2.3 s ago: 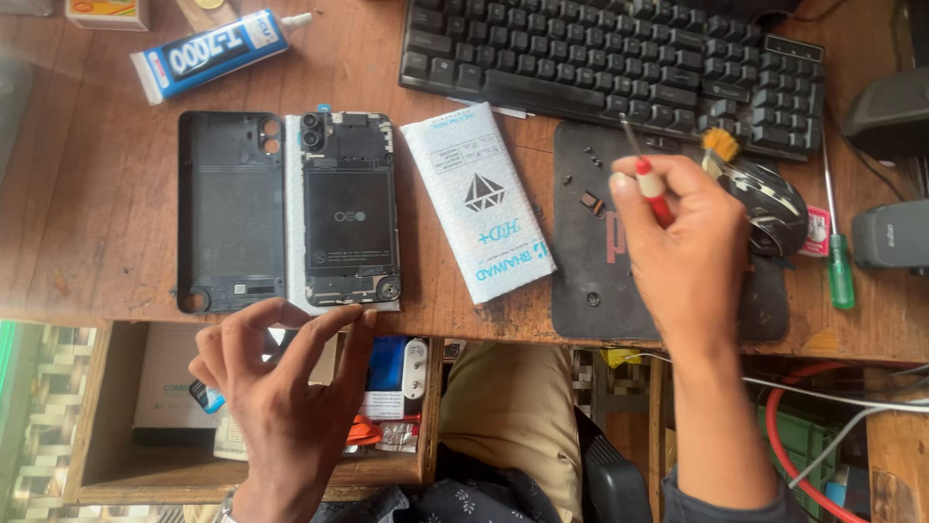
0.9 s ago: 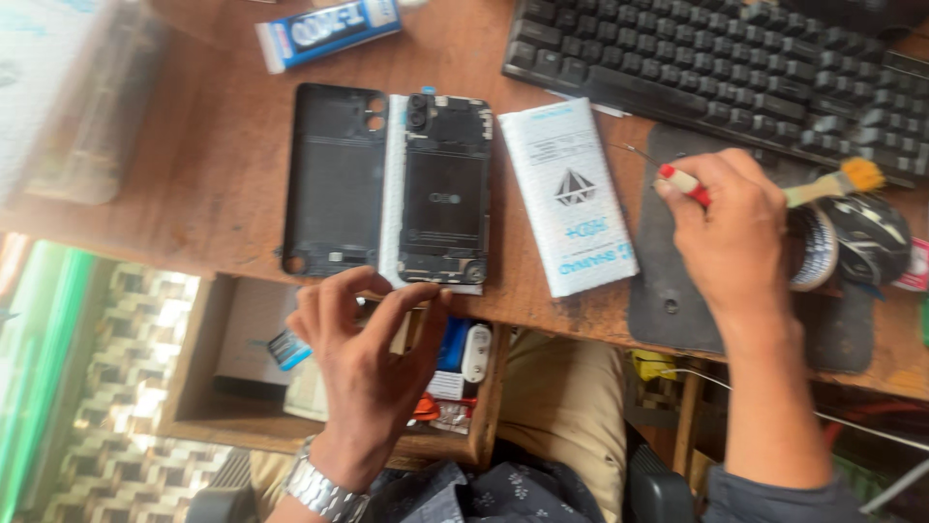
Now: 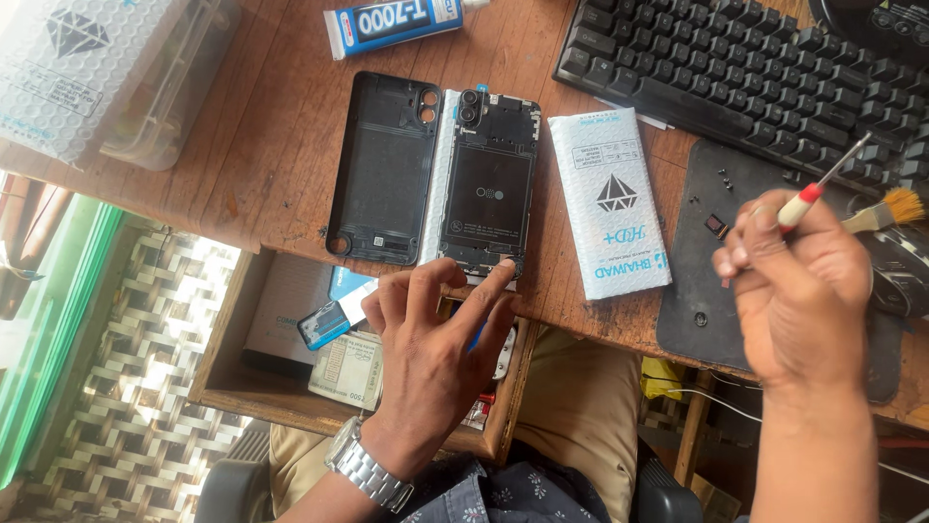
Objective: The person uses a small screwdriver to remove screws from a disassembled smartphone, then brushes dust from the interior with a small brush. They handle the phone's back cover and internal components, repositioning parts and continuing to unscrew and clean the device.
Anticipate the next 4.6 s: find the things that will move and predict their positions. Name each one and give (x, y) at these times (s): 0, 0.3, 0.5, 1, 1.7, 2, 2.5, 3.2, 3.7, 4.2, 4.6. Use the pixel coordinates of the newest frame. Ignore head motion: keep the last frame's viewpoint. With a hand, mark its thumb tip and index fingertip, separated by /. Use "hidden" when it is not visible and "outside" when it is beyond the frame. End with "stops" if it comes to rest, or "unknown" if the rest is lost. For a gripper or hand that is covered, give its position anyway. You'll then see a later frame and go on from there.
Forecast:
red and cream precision screwdriver: (794, 211) (739, 240) (689, 254) (619, 272) (582, 261) (587, 263) (586, 258) (582, 260) (553, 261) (557, 263) (550, 268)
opened black smartphone: (491, 186) (493, 188) (494, 186) (488, 184) (477, 190) (482, 190) (489, 184) (490, 187) (488, 185) (472, 185) (470, 186)
left hand: (505, 310)/(507, 266) (503, 312)/(511, 269) (504, 311)/(513, 276) (487, 300)/(477, 272) (502, 294)/(482, 278) (511, 281)/(481, 277) (508, 281)/(494, 276) (511, 281)/(491, 289) (511, 285)/(495, 275) (500, 288)/(484, 274) (497, 295)/(482, 272)
right hand: (755, 215)/(756, 230) (704, 253)/(702, 251) (659, 269)/(655, 270) (593, 289)/(585, 283) (545, 269)/(546, 268) (549, 272)/(551, 270) (550, 271)/(553, 271) (548, 269)/(549, 272) (518, 270)/(520, 268) (513, 269)/(516, 264) (512, 265)/(519, 259)

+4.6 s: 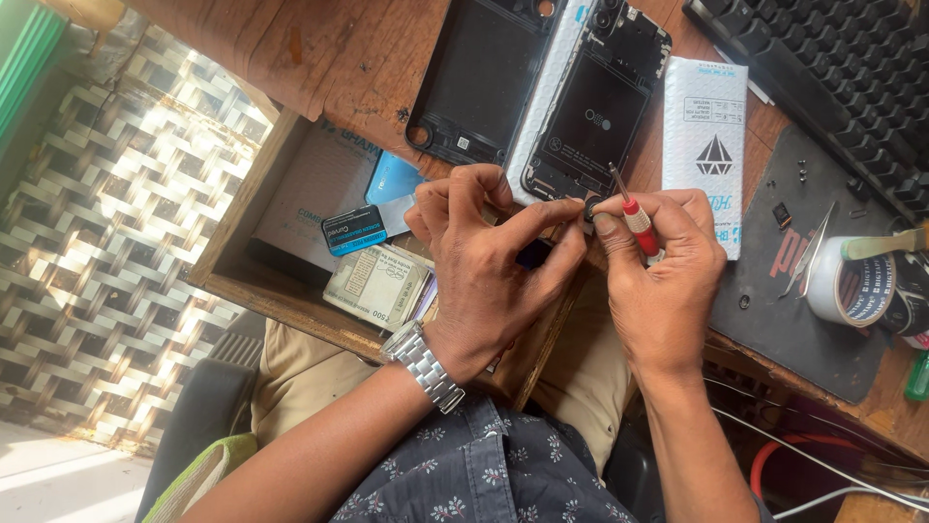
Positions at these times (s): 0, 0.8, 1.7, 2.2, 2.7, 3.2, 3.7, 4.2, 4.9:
red and cream precision screwdriver: (637, 221) (639, 220) (640, 206) (641, 206) (637, 214) (638, 211) (685, 209) (684, 242) (665, 235)
right hand: (594, 210)/(603, 205) (591, 215)/(598, 207) (598, 213)/(605, 198) (597, 215)/(601, 200) (598, 213)/(605, 201) (600, 213)/(609, 202) (690, 229)/(684, 194) (700, 255)/(712, 251) (681, 243)/(695, 240)

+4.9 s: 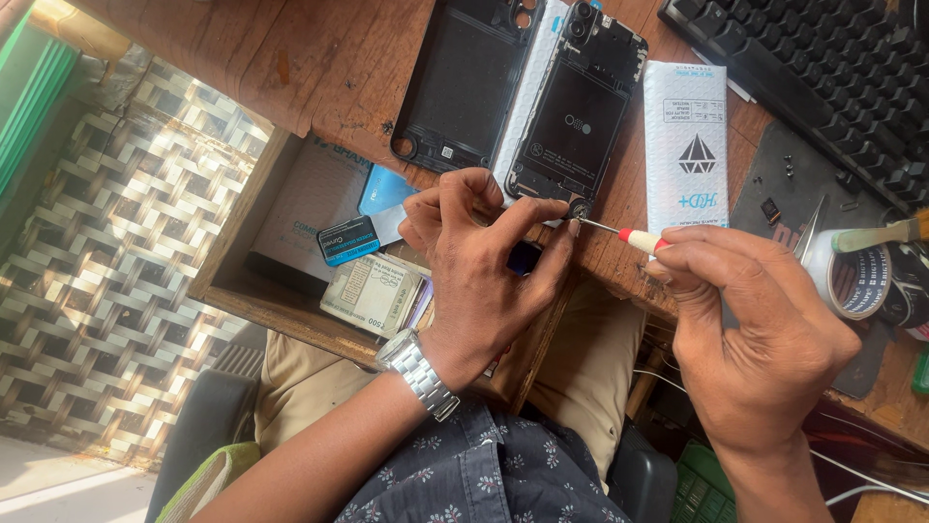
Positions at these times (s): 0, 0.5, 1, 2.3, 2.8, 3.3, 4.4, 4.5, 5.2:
red and cream precision screwdriver: (644, 241) (637, 223) (633, 226) (636, 218) (637, 219) (639, 222) (647, 217) stops
left hand: (570, 240)/(557, 218) (568, 240)/(558, 214) (574, 245)/(574, 200) stops
right hand: (661, 248)/(673, 245) (658, 236)/(669, 217) (650, 249)/(695, 227) (641, 239)/(680, 206) (648, 237)/(692, 216) (642, 235)/(687, 214) (637, 233)/(702, 228) (631, 233)/(694, 228) (629, 218)/(676, 208)

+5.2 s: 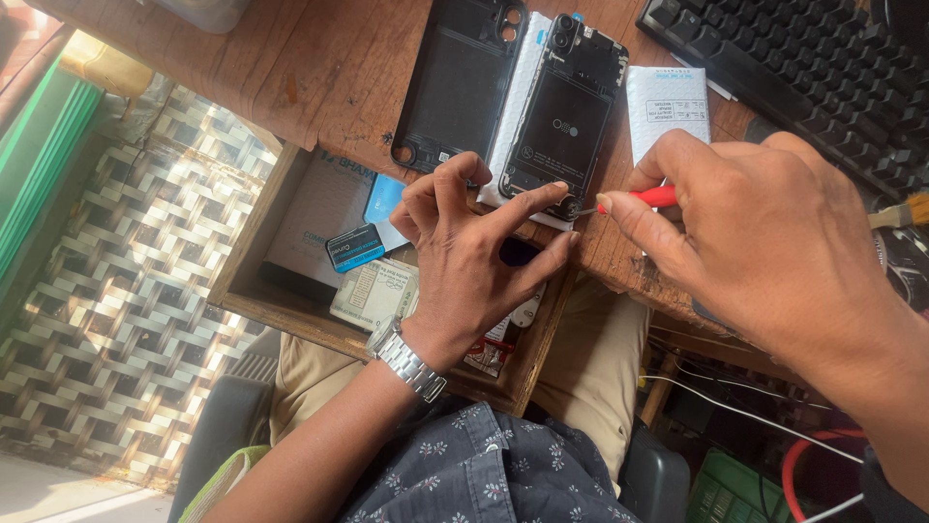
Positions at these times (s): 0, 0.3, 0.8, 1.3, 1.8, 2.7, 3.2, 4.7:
red and cream precision screwdriver: (636, 200) (718, 154) (858, 249) (814, 250) (776, 230) stops
green-handled brush with yellow bristles: (891, 218) (891, 218) (891, 218) (891, 218) (891, 218) (891, 218) (891, 218) (911, 205)
small black ring cap: hidden (736, 283) (736, 283) (736, 283) (730, 283) (644, 211) (585, 162) hidden
left hand: (569, 247)/(557, 194) (572, 248)/(559, 190) (571, 276)/(572, 207) (554, 264)/(565, 211) (562, 254)/(563, 207) (617, 284)/(605, 270) (564, 227)/(562, 209) (490, 148)/(493, 114)
right hand: (613, 206)/(659, 195) (730, 164)/(745, 148) (842, 265)/(868, 278) (807, 270)/(825, 274) (743, 293)/(757, 277) (649, 269)/(664, 256) (604, 177)/(613, 154) (864, 232)/(860, 202)

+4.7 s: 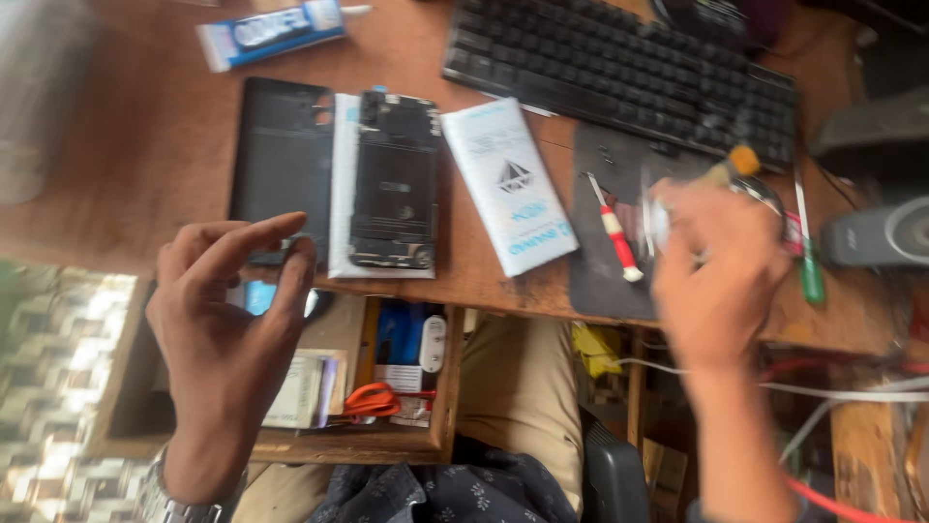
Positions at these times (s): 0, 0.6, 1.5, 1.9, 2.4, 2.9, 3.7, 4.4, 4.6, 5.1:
green-handled brush with yellow bristles: (714, 177) (753, 144) (417, 190) (436, 165) (445, 149) (475, 187) (437, 178) (421, 170) (403, 178) (582, 131)
opened black smartphone: (395, 180) (395, 180) (385, 193) (381, 191) (379, 190) (392, 190) (392, 185) (381, 187) (377, 190) (385, 187)
left hand: (307, 254)/(297, 224) (371, 254)/(362, 231) (344, 291)/(365, 233) (351, 288)/(370, 223) (371, 277)/(379, 226) (394, 207)/(342, 155) (385, 211)/(326, 141) (376, 220)/(324, 151) (375, 221)/(322, 152) (375, 217)/(354, 169)
right hand: (672, 219)/(654, 196) (688, 182)/(692, 163) (408, 192)/(415, 185) (417, 163)/(423, 158) (430, 144)/(436, 150) (461, 181)/(477, 169) (428, 178)/(444, 168) (407, 182)/(416, 176) (402, 176)/(414, 166) (587, 144)/(584, 149)

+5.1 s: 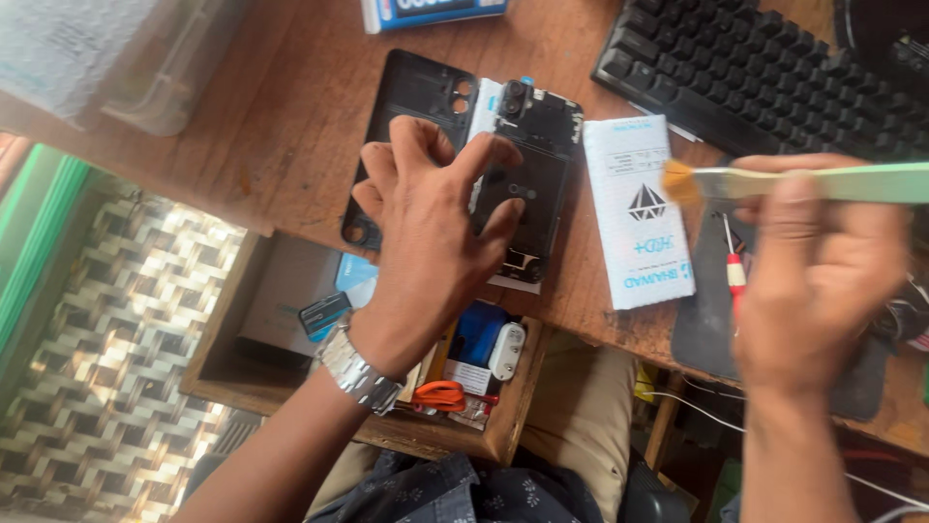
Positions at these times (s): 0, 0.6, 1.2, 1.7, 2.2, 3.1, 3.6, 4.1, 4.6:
green-handled brush with yellow bristles: (798, 185) (843, 280) (837, 291) stops
small black ring cap: hidden hidden (535, 223) (534, 250) (548, 275) (540, 276) stops
left hand: (516, 212)/(514, 159) (526, 209)/(513, 182) (499, 203)/(491, 170) (502, 248)/(498, 210) (510, 282)/(496, 227) stops
right hand: (792, 198)/(776, 199) (852, 265)/(872, 253) (553, 227)/(543, 201) (544, 252)/(545, 241) (555, 282)/(556, 271) (555, 299)/(543, 285) (557, 294)/(551, 284) (549, 294)/(543, 279) (568, 297)/(539, 281)

